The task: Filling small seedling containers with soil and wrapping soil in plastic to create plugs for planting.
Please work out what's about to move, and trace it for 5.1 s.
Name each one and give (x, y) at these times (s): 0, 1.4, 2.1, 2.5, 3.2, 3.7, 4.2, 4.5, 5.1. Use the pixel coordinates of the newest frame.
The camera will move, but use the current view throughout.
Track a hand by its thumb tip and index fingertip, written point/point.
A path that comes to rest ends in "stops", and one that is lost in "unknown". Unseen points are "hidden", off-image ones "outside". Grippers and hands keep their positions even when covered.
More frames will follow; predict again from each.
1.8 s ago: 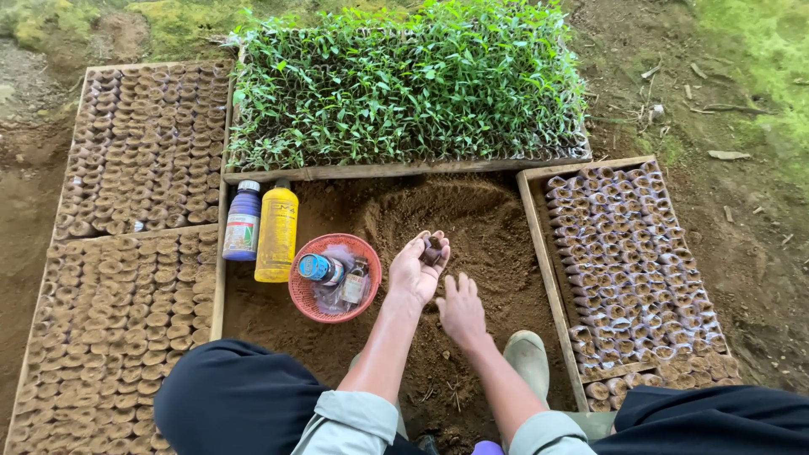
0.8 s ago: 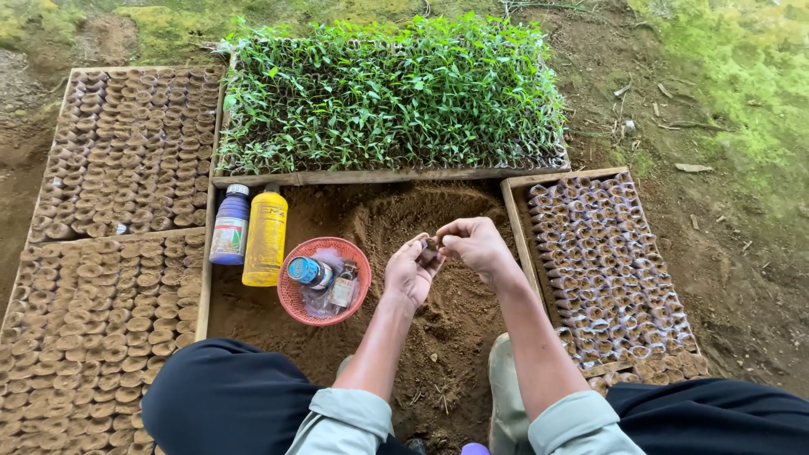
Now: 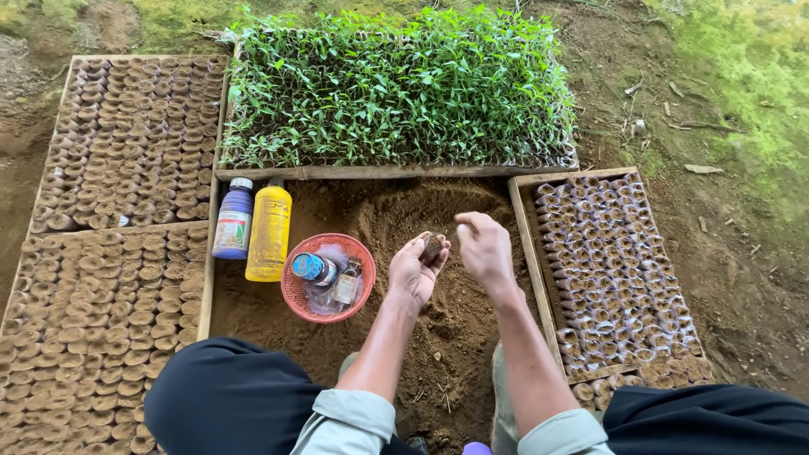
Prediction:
right hand: (462, 229)/(453, 219) (478, 244)/(472, 235) (452, 244)/(431, 238) (446, 244)/(441, 241) (439, 252)/(437, 249) (439, 257)/(439, 248) (437, 323)/(444, 299) (457, 331)/(452, 326) (447, 242)/(446, 237)

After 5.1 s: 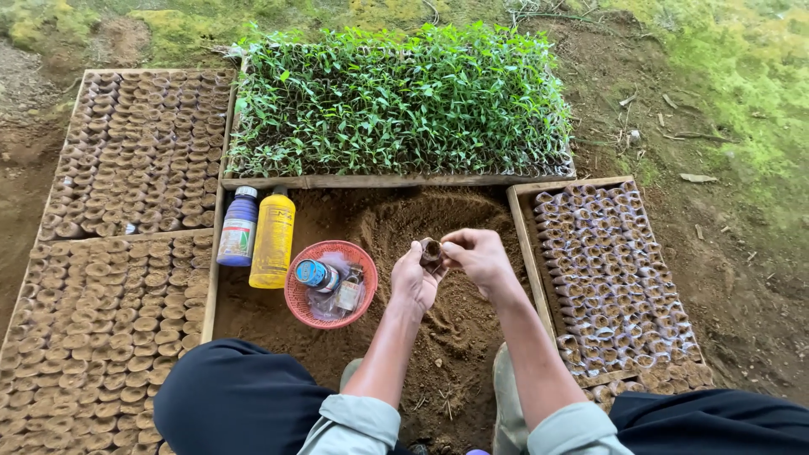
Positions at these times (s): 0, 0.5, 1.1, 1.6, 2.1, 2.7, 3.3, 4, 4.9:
soil-filled plastic seedling plug: (431, 254) (428, 256) (429, 256) (433, 254) (433, 256) (437, 264) (469, 273) (492, 275) (563, 314)
left hand: (410, 242)/(425, 242) (409, 246)/(424, 245) (410, 245)/(431, 247) (413, 243)/(429, 243) (416, 243)/(431, 244) (425, 247)/(437, 248) (452, 262)/(454, 269) (484, 279)/(480, 285) (560, 315)/(553, 308)
right hand: (444, 244)/(442, 239) (448, 238)/(438, 233) (454, 339)/(447, 337) (448, 249)/(441, 242) (445, 241)/(441, 233) (440, 252)/(436, 249) (475, 273)/(472, 267) (494, 279)/(489, 277) (561, 318)/(557, 315)

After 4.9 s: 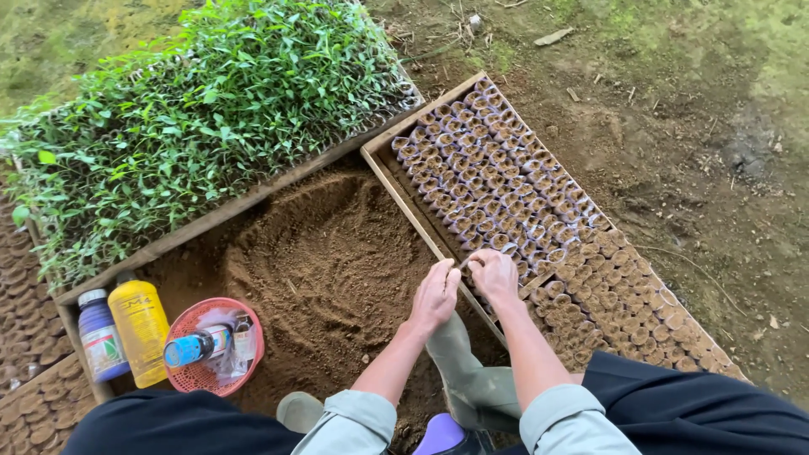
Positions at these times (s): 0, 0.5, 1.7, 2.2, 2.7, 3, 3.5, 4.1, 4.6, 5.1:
soil-filled plastic seedling plug: (463, 265) (468, 266) (452, 298) stops
small clear plastic seedling bag: hidden hidden hidden hidden (225, 334) (220, 332) (272, 315) (298, 309) (294, 312) (293, 304)
left hand: (455, 272)/(453, 262) (464, 266)/(466, 263) (307, 331)/(310, 326) (280, 335)/(283, 335) (282, 338)/(285, 336) (255, 343)/(264, 338) (241, 320)/(274, 323) (285, 306)/(291, 317) (279, 309)/(287, 318) (294, 317)/(295, 312)
right hand: (472, 263)/(469, 260) (469, 265)/(467, 260) (297, 310)/(300, 306) (221, 340)/(227, 334) (221, 337)/(221, 338) (231, 323)/(232, 328) (273, 307)/(281, 312) (303, 295)/(312, 303) (296, 319)/(299, 317) (300, 310)/(302, 313)

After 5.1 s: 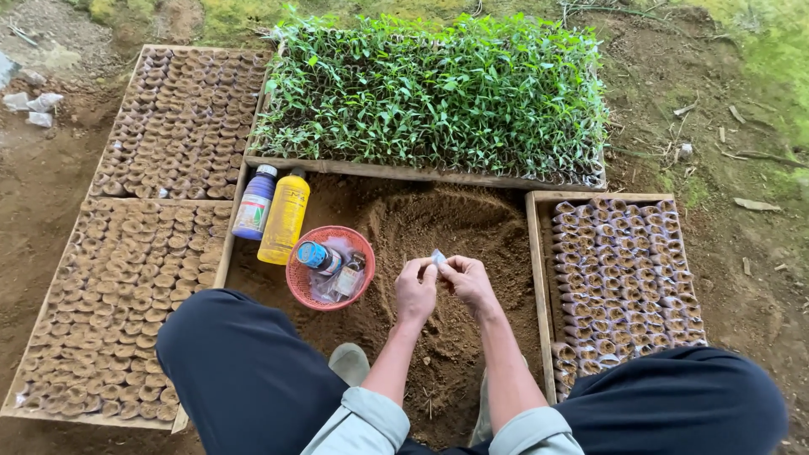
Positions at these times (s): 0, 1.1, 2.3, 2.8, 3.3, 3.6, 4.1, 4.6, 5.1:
small clear plastic seedling bag: (437, 258) (409, 246) (402, 242) (417, 243) (422, 240) (425, 245) (427, 260) stops
left hand: (434, 268)/(437, 265) (401, 245)/(405, 250) (396, 242)/(400, 246) (409, 240)/(413, 249) (421, 243)/(423, 252) (410, 243)/(414, 246) (423, 243)/(423, 249) (419, 246)/(420, 251) (413, 248)/(417, 252)
right hand: (438, 266)/(437, 270) (400, 308)/(416, 279) (439, 246)/(446, 229) (418, 250)/(420, 255) (424, 245)/(426, 239) (431, 247)/(429, 242) (434, 256)/(434, 253) (434, 249)/(436, 244) (456, 272)/(465, 255)

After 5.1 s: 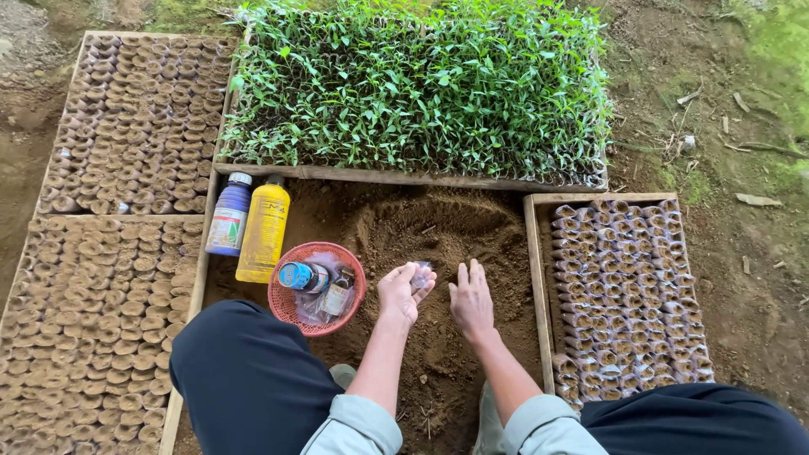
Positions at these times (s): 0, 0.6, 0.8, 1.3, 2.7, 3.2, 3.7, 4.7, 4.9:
small clear plastic seedling bag: (420, 276) (419, 274) (420, 274) (422, 277) (434, 272) (437, 272) (438, 274) (430, 271) (430, 271)
left hand: (407, 262)/(412, 266) (406, 264)/(409, 267) (407, 265)/(409, 267) (409, 266)/(412, 269) (434, 279)/(435, 285) (431, 278)/(433, 273) (433, 282)/(437, 282) stops
right hand: (453, 285)/(462, 266) (457, 266)/(454, 262) (443, 266)/(439, 263) (437, 276)/(437, 277) (440, 282)/(440, 283) (442, 280)/(443, 281) (440, 281)/(440, 283) (447, 272)/(441, 271) (449, 271)/(444, 267)

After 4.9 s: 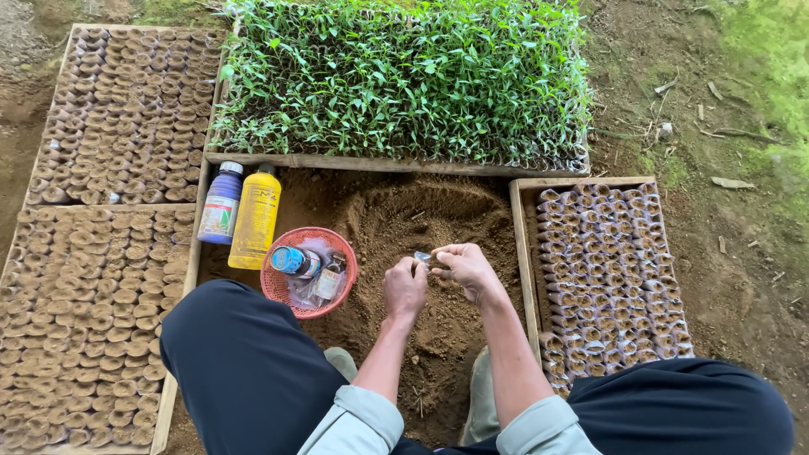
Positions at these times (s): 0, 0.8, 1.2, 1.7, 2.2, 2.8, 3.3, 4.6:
left hand: (425, 268)/(425, 271) (426, 267)/(427, 269) (428, 267)/(430, 269) (404, 267)/(416, 272) (414, 258)/(418, 253) (407, 255)/(415, 256) (406, 259)/(416, 258) (403, 254)/(410, 255)

